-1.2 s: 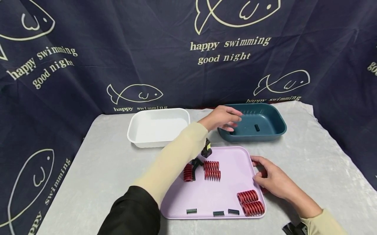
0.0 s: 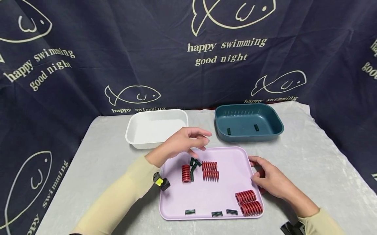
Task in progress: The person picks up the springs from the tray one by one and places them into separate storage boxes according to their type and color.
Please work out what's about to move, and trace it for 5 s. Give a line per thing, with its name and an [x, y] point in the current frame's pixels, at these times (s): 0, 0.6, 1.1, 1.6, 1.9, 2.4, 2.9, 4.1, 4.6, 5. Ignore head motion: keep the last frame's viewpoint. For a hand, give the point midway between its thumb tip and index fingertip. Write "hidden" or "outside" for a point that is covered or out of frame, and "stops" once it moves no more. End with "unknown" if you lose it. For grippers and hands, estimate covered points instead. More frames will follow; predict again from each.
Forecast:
left hand: [213, 140] [186, 148] [170, 156] [166, 165] [168, 170] stops
right hand: [253, 169] [253, 169] [253, 169] [253, 169] [253, 169] [253, 169] [252, 164] [218, 159] [214, 165] [214, 167]

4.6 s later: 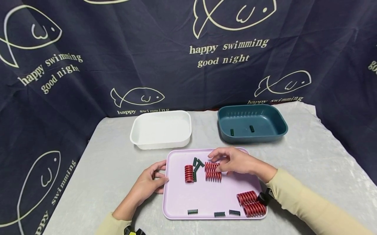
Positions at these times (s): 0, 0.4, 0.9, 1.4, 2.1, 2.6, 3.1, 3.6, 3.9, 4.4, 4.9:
large red spring: [213, 167] [212, 169] [211, 164] [202, 144] [186, 127] [172, 126] [165, 130] [168, 130] [160, 139] stops
right hand: [217, 165] [216, 167] [215, 162] [206, 141] [190, 125] [175, 125] [168, 128] [172, 127] [171, 122] [174, 123] [179, 134]

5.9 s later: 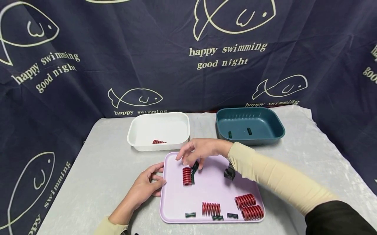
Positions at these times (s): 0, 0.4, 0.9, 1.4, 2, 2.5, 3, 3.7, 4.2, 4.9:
large red spring: [187, 176] [187, 177] [186, 180] [185, 178] [184, 162] [180, 144] [172, 128] [166, 127] [167, 132] [167, 131]
right hand: [185, 163] [187, 170] [190, 179] [189, 178] [187, 162] [185, 142] [176, 127] [170, 126] [171, 130] [178, 120]

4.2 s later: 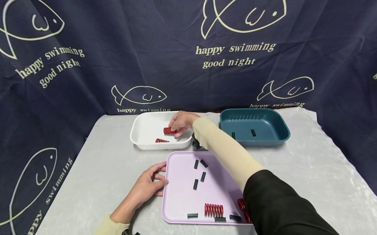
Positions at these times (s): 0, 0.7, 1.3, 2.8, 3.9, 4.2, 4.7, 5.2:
left hand: [171, 172] [171, 173] [171, 173] [171, 172] [171, 172] [170, 164] [192, 164] [198, 162]
right hand: [174, 129] [182, 119] [208, 134] [263, 166] [260, 178] stops

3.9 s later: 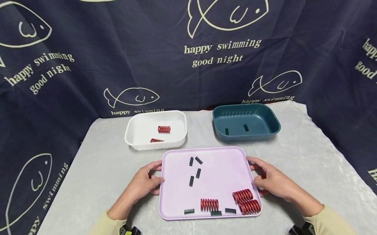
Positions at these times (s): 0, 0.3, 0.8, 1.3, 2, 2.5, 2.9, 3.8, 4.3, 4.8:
small dark green spring: [191, 161] [191, 161] [191, 161] [191, 161] [191, 160] [193, 158] [205, 149] [232, 125] [235, 128] [237, 131]
left hand: [166, 171] [165, 162] [187, 162] [192, 159] [195, 161] [197, 161] [209, 150] [238, 126] [247, 124] [244, 122]

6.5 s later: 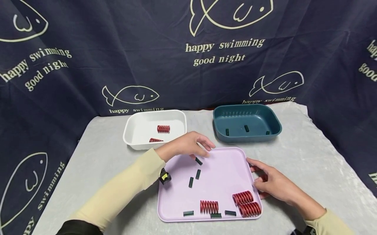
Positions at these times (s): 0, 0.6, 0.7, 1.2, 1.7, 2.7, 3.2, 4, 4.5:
small dark green spring: [199, 161] [199, 163] [199, 163] [200, 161] [209, 149] [231, 122] [232, 125] [235, 130] [244, 133]
left hand: [215, 153] [208, 161] [208, 162] [205, 163] [212, 151] [235, 124] [235, 120] [240, 121] [254, 126]

